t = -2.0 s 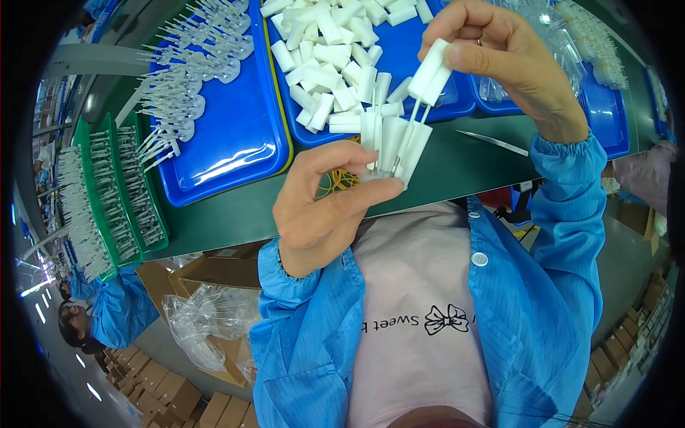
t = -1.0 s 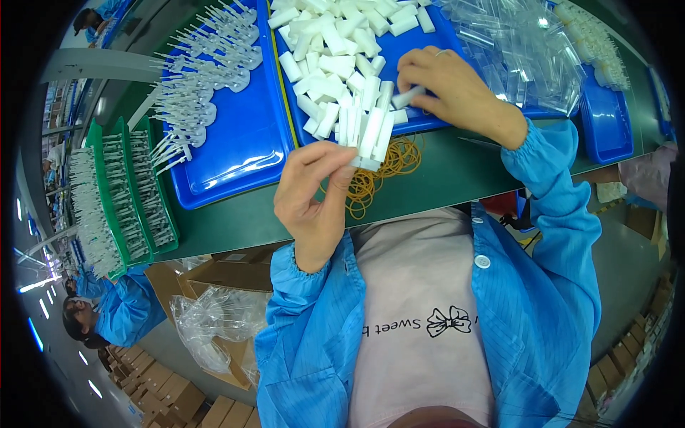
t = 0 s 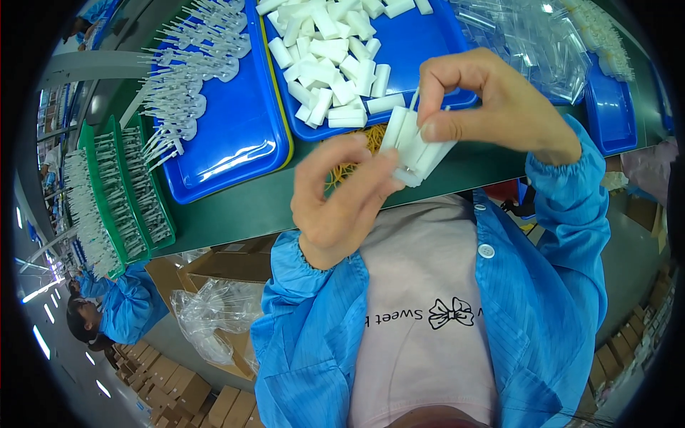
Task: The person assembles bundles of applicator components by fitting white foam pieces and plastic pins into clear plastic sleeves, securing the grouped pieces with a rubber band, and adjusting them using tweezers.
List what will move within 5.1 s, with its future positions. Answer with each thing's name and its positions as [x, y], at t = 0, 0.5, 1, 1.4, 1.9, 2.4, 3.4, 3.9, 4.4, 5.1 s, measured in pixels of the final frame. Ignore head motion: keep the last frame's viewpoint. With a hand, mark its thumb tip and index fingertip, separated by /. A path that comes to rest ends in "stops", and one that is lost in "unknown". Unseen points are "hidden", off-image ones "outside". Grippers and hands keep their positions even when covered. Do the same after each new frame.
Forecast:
pin applicator assembly with white foam pieces: [415, 148] [406, 151] [367, 129] [397, 137] [404, 146] [402, 146] [388, 126] [410, 127] [395, 137] [362, 114]
clear plastic sleeve: hidden hidden hidden [466, 97] [451, 111] [451, 128] [446, 117] [449, 116] [410, 143] [370, 121]
left hand: [396, 186]/[400, 164] [420, 184]/[391, 111] [346, 139]/[357, 108] [402, 157]/[380, 102] [414, 177]/[367, 125] [404, 175]/[379, 131] [391, 159]/[332, 95] [387, 158]/[361, 110] [387, 176]/[357, 113] [334, 146]/[324, 101]
right hand: [426, 143]/[438, 131] [422, 133]/[418, 105] [477, 29]/[476, 10] [466, 120]/[475, 47] [438, 122]/[470, 75] [453, 118]/[485, 114] [460, 120]/[466, 100] [458, 138]/[477, 118] [427, 161]/[442, 143] [489, 16]/[478, 1]

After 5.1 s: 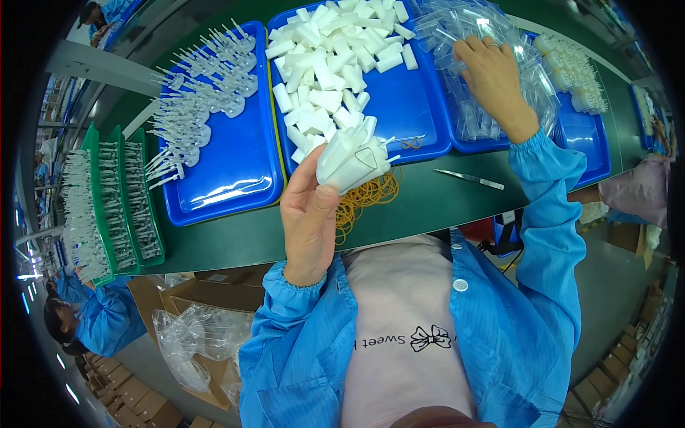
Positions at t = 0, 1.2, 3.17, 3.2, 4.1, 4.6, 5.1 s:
pin applicator assembly with white foam pieces: [352, 158] [394, 190] [401, 175] [402, 175] [379, 176] [366, 178] [381, 184]
clear plastic sleeve: hidden hidden [454, 155] [452, 155] [424, 162] [416, 174] [397, 182]
left hand: [327, 185]/[320, 145] [380, 207]/[358, 154] [398, 207]/[382, 162] [401, 206]/[385, 162] [375, 206]/[367, 175] [357, 210]/[323, 160] [370, 215]/[345, 175]
right hand: [469, 69]/[461, 55] [439, 180]/[398, 170] [454, 154]/[469, 106] [446, 158]/[462, 109] [440, 161]/[438, 138] [431, 175]/[439, 160] [419, 190]/[422, 179]

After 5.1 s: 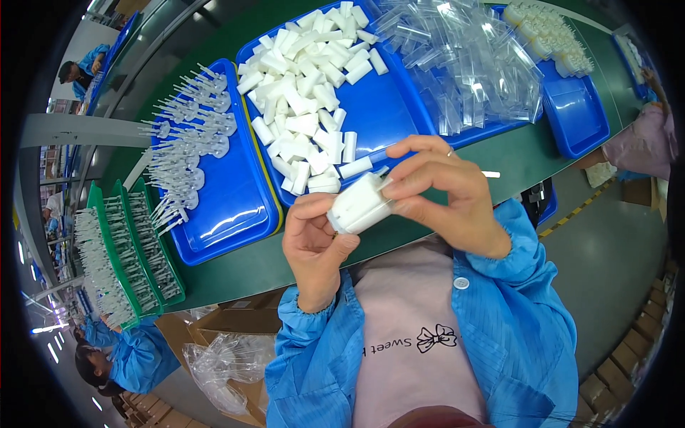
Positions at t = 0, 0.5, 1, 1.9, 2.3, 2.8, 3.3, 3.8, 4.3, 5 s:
pin applicator assembly with white foam pieces: [361, 204] [335, 196] [329, 195] [361, 201] [365, 201] [377, 209] [375, 211] [365, 188] [377, 202] [363, 184]
clear plastic sleeve: hidden hidden hidden [397, 163] [399, 171] [406, 186] [413, 190] [407, 168] [390, 212] hidden
left hand: [358, 235]/[328, 201] [311, 234]/[299, 189] [314, 226]/[301, 197] [368, 237]/[332, 201] [368, 235]/[339, 195] [364, 242]/[350, 194] [370, 241]/[365, 211] [365, 225]/[332, 185] [367, 238]/[345, 201] [353, 218]/[327, 177]
right hand: [399, 204]/[398, 193] [463, 65]/[436, 44] [425, 68]/[427, 51] [422, 160]/[402, 139] [425, 167]/[407, 150] [438, 189]/[424, 178] [432, 195]/[415, 163] [426, 167]/[421, 142] [408, 218]/[413, 197] [420, 62]/[430, 56]

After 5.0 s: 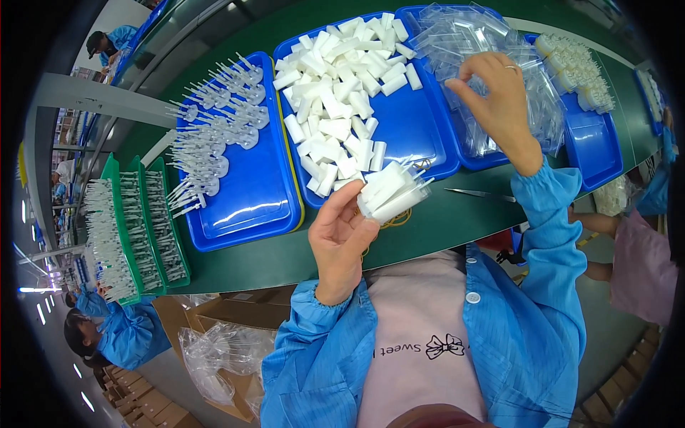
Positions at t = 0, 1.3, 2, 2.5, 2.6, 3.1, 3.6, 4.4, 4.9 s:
pin applicator assembly with white foam pieces: [391, 193] [407, 205] [396, 203] [398, 205] [396, 208] [400, 215] [392, 189] [381, 205] [390, 210]
clear plastic sleeve: hidden [438, 187] [435, 188] [430, 195] [430, 197] [425, 202] [430, 171] [423, 193] [422, 195]
left hand: [376, 224]/[356, 182] [405, 233]/[395, 196] [398, 223]/[390, 193] [401, 225]/[385, 201] [400, 227]/[383, 201] [405, 239]/[394, 222] [362, 208]/[365, 180] [381, 213]/[371, 188] [377, 209]/[375, 195]
right hand: [456, 83]/[465, 78] [438, 171]/[453, 162] [423, 189]/[456, 177] [430, 175]/[456, 175] [430, 175]/[455, 175] [427, 174]/[454, 175] [432, 161]/[449, 158] [443, 189]/[451, 176] [430, 198]/[434, 180]

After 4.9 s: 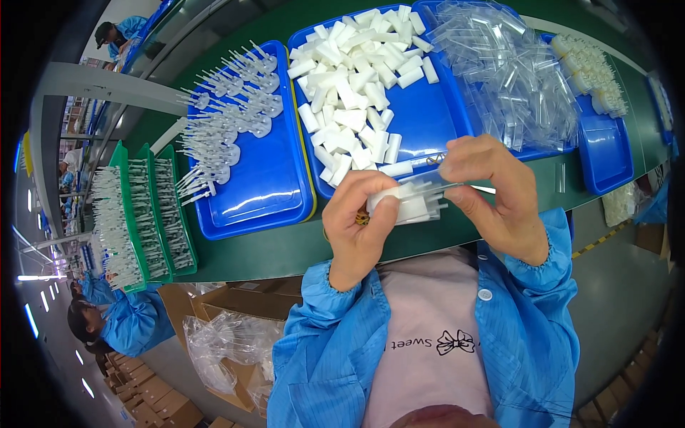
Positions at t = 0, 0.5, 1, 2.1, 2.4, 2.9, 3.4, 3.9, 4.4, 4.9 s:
pin applicator assembly with white foam pieces: [405, 203] [405, 170] [407, 172] [397, 182] [395, 176] [384, 166] [388, 179] [413, 165] stops
clear plastic sleeve: [439, 188] [454, 164] [455, 169] [432, 198] [431, 202] [427, 191] [434, 177] [428, 146] [425, 153] [429, 152]
left hand: [391, 201]/[390, 187] [379, 193]/[365, 149] [397, 205]/[372, 166] [400, 205]/[366, 187] [402, 211]/[387, 192] [396, 197]/[388, 179] [395, 199]/[358, 154] [389, 184]/[385, 139] [384, 187]/[364, 136] [407, 190]/[385, 138]
right hand: [446, 192]/[452, 174] [466, 169]/[470, 151] [474, 174]/[479, 152] [448, 209]/[454, 200] [453, 215]/[466, 206] [435, 210]/[452, 177] [436, 177]/[455, 160] [433, 120]/[447, 115] [423, 136]/[445, 134] [429, 140]/[438, 130]

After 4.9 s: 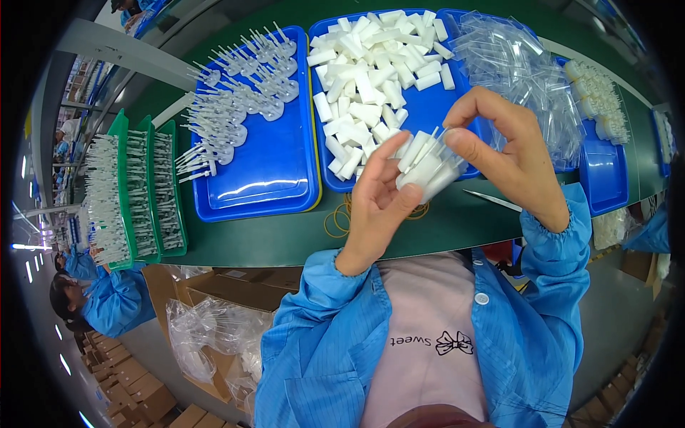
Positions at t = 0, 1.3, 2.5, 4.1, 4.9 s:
pin applicator assembly with white foam pieces: [428, 166] [423, 164] [421, 158] [423, 168] [407, 167]
left hand: [422, 188]/[402, 135] [412, 174]/[409, 164] [425, 180]/[405, 131] [385, 162]/[415, 148] [411, 184]/[388, 139]
right hand: [452, 142]/[459, 134] [458, 151]/[459, 138] [462, 160]/[461, 128] [461, 150]/[420, 128] [424, 156]/[419, 142]

